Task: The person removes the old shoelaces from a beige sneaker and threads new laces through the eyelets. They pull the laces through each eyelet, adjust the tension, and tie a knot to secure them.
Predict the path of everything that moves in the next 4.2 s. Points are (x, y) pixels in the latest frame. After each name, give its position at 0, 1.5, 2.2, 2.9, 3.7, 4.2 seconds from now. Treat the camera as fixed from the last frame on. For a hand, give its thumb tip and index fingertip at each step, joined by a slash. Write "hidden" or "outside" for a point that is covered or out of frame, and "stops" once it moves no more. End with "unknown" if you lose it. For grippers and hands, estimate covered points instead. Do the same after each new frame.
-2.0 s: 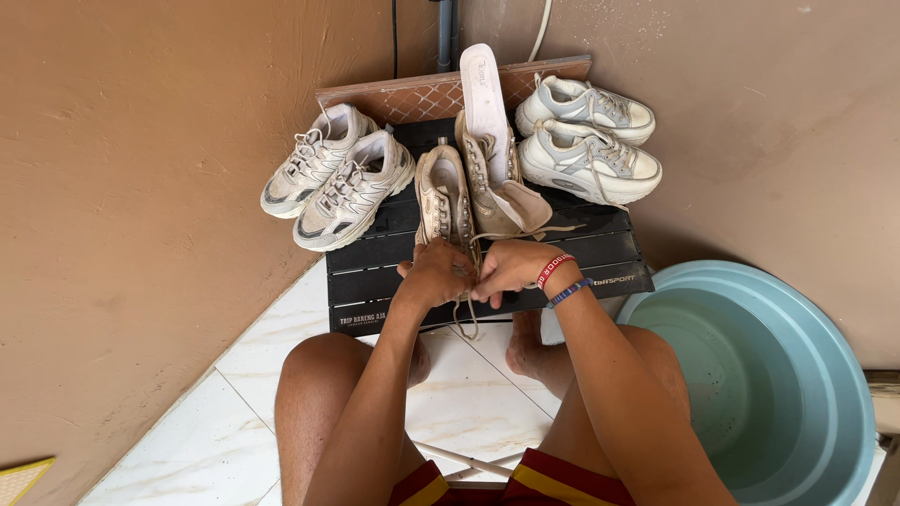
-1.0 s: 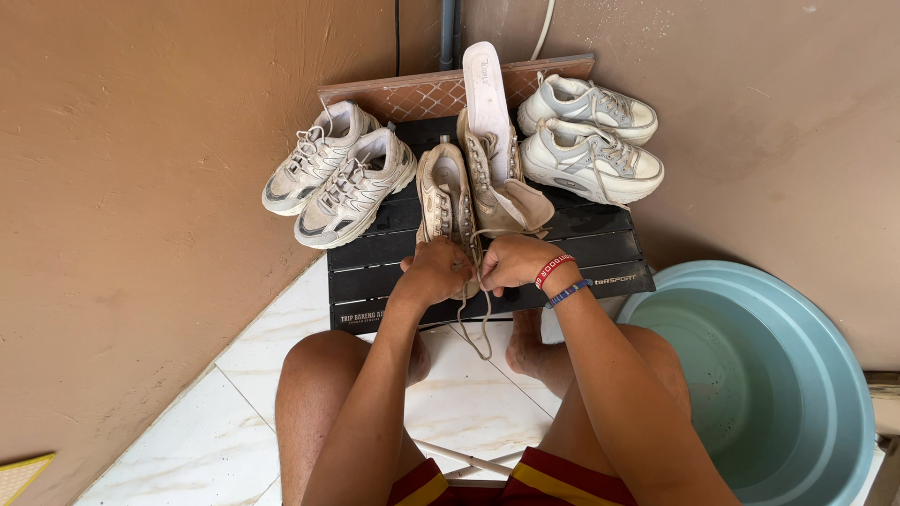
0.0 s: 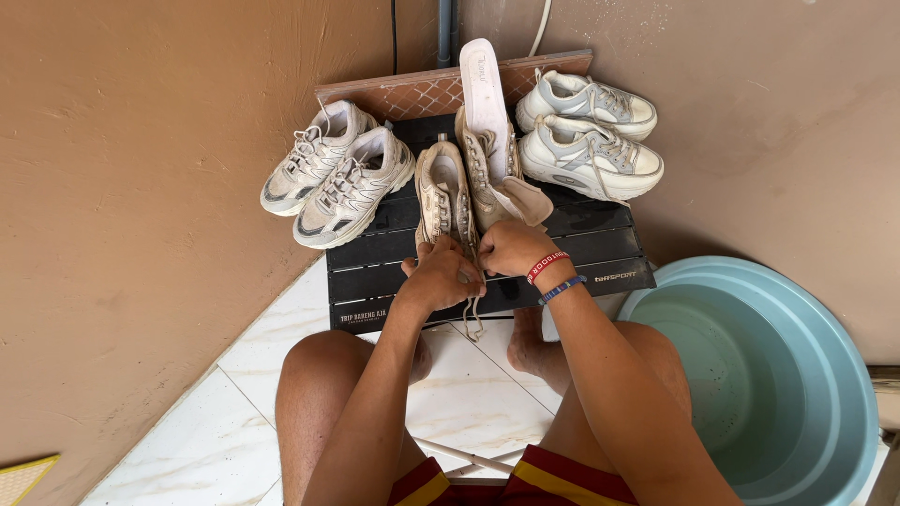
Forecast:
beige shoelace: (474, 292) (470, 294) (470, 290) (494, 251) (489, 215) (429, 229)
left hand: (486, 290)/(480, 288) (470, 272)/(469, 270) (469, 277)/(471, 274) (474, 287)/(485, 236) (452, 211)/(458, 203) (393, 190)/(398, 185)
right hand: (483, 264)/(482, 268) (480, 263)/(479, 267) (476, 262)/(482, 266) (520, 154)/(517, 167) (506, 181)/(504, 187) (461, 251)/(454, 244)

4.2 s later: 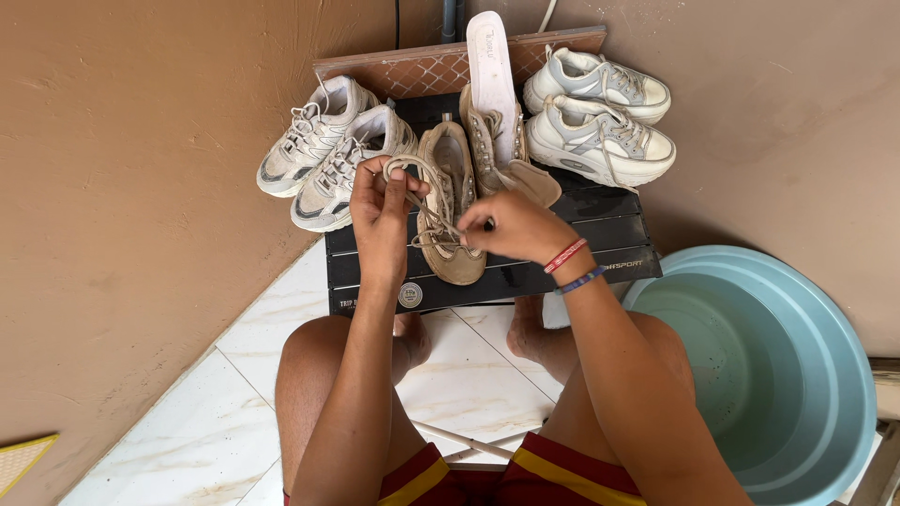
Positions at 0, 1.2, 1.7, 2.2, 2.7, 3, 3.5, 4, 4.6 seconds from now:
beige shoelace: (433, 214) (540, 150) (591, 162) (505, 201) (462, 195) (480, 184) (499, 164) (484, 180) (481, 181)
left hand: (396, 172)/(401, 167) (444, 205)/(446, 215) (449, 212)/(453, 214) (450, 200)/(457, 191) (454, 198)/(458, 186) (469, 216)/(482, 209) (457, 216)/(468, 218) (455, 209)/(462, 204) (458, 204)/(467, 200)
right hand: (466, 237)/(458, 229) (682, 97)/(647, 99) (758, 111)/(735, 123) (555, 153)/(566, 136) (464, 198)/(462, 191) (493, 153)/(500, 181) (531, 133)/(561, 99) (471, 238)/(465, 234) (469, 235)/(463, 235)

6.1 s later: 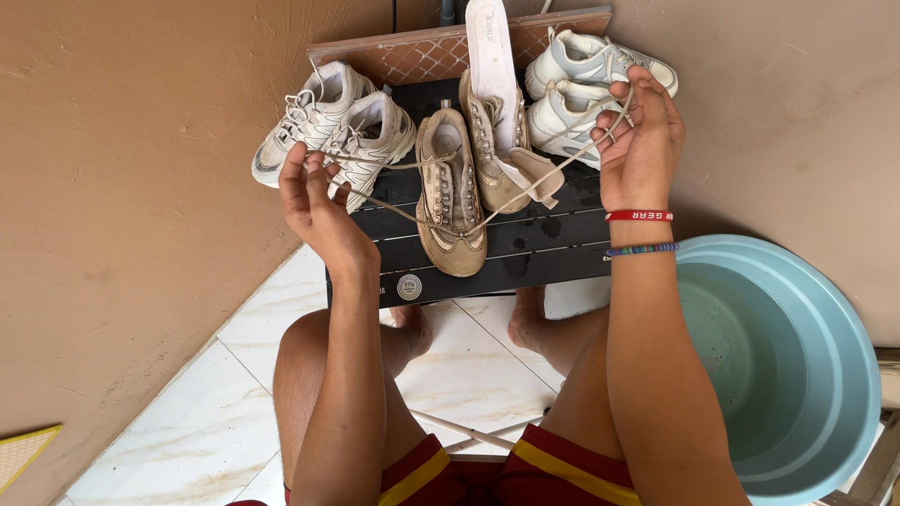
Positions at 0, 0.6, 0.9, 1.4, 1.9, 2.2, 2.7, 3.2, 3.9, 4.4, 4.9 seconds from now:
beige shoelace: (471, 229) (486, 208) (473, 197) (440, 168) (439, 198) (426, 203) (429, 215) (459, 222) (462, 222) (467, 233) (471, 236)
left hand: (313, 168)/(304, 150) (435, 200)/(433, 177) (503, 210)/(498, 167) (363, 168)/(386, 171) (387, 153)/(406, 157) (391, 158)/(408, 153) (408, 161)/(421, 161) (453, 244)/(465, 228) (454, 241)/(459, 236) stops
right hand: (640, 83)/(631, 74) (538, 134)/(541, 122) (492, 169)/(491, 165) (513, 160)/(516, 179) (466, 224)/(467, 203) (446, 215)/(445, 220) (451, 221)/(443, 235) (486, 237)/(499, 240) (476, 239)/(484, 253) (487, 259)/(492, 269) (475, 213)/(497, 229)

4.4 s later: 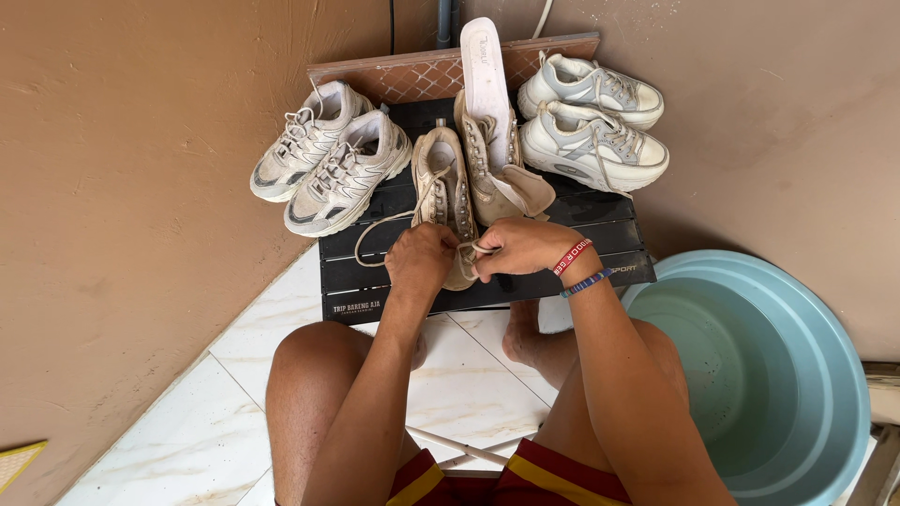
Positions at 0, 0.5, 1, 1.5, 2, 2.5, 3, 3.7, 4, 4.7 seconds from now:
beige shoelace: (461, 246) (464, 248) (462, 254) (468, 258) (463, 244) (464, 258) (474, 271) (473, 267) (475, 274) (475, 260)
right hand: (480, 271)/(485, 281) (469, 227)/(490, 242) (466, 264)/(475, 270) (484, 272)/(490, 278) (471, 251)/(458, 229) (463, 249)/(474, 260) (477, 270)/(482, 276) (468, 251)/(468, 252) (473, 263)/(475, 266) (475, 236)/(478, 241)

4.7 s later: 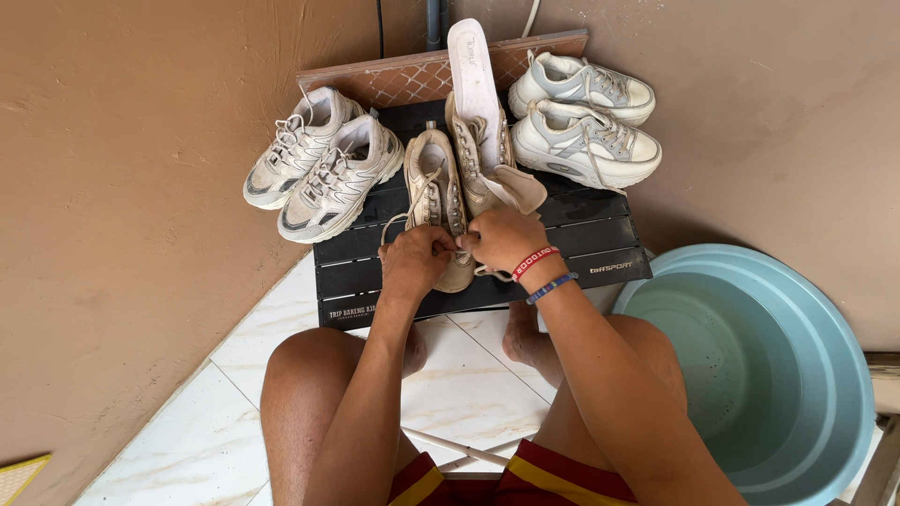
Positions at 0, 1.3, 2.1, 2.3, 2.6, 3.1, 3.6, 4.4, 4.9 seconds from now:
beige shoelace: (468, 261) (461, 261) (464, 272) (469, 275) (465, 261) (470, 280) (484, 294) (483, 276) (484, 288)
right hand: (468, 238)/(471, 242) (462, 253)/(466, 258) (468, 276)/(472, 284) (474, 285)/(480, 292) (475, 252)/(479, 255) (458, 256)/(463, 260) (464, 287)/(468, 290) (462, 253)/(466, 254) (471, 278)/(473, 283)

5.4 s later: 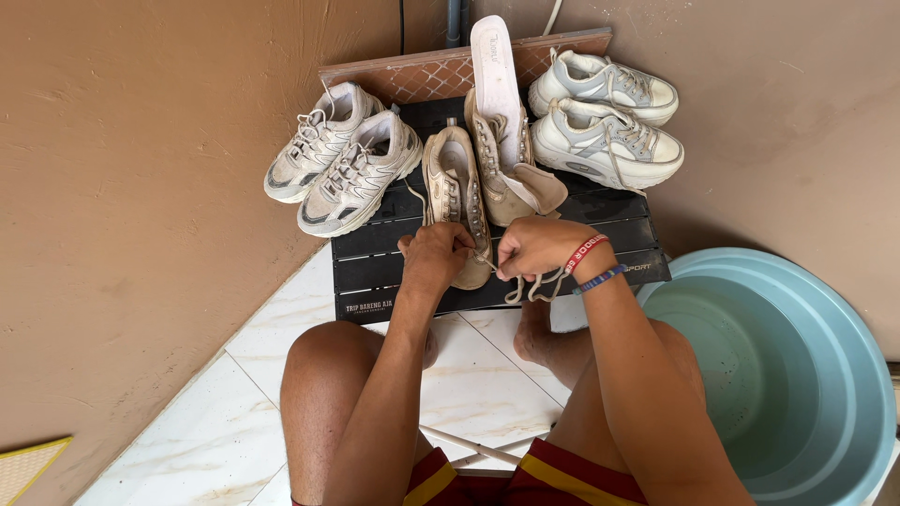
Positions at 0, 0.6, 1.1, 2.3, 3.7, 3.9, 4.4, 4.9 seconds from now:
beige shoelace: (509, 281) (491, 270) (488, 274) (488, 257) (507, 288) (512, 296) (516, 284) (518, 264)
right hand: (509, 277)/(510, 282) (478, 248)/(475, 239) (478, 258)/(479, 256) (487, 226)/(487, 225) (481, 265)/(484, 273) (482, 283)/(497, 290) (496, 277)/(509, 287) (497, 252)/(517, 268)

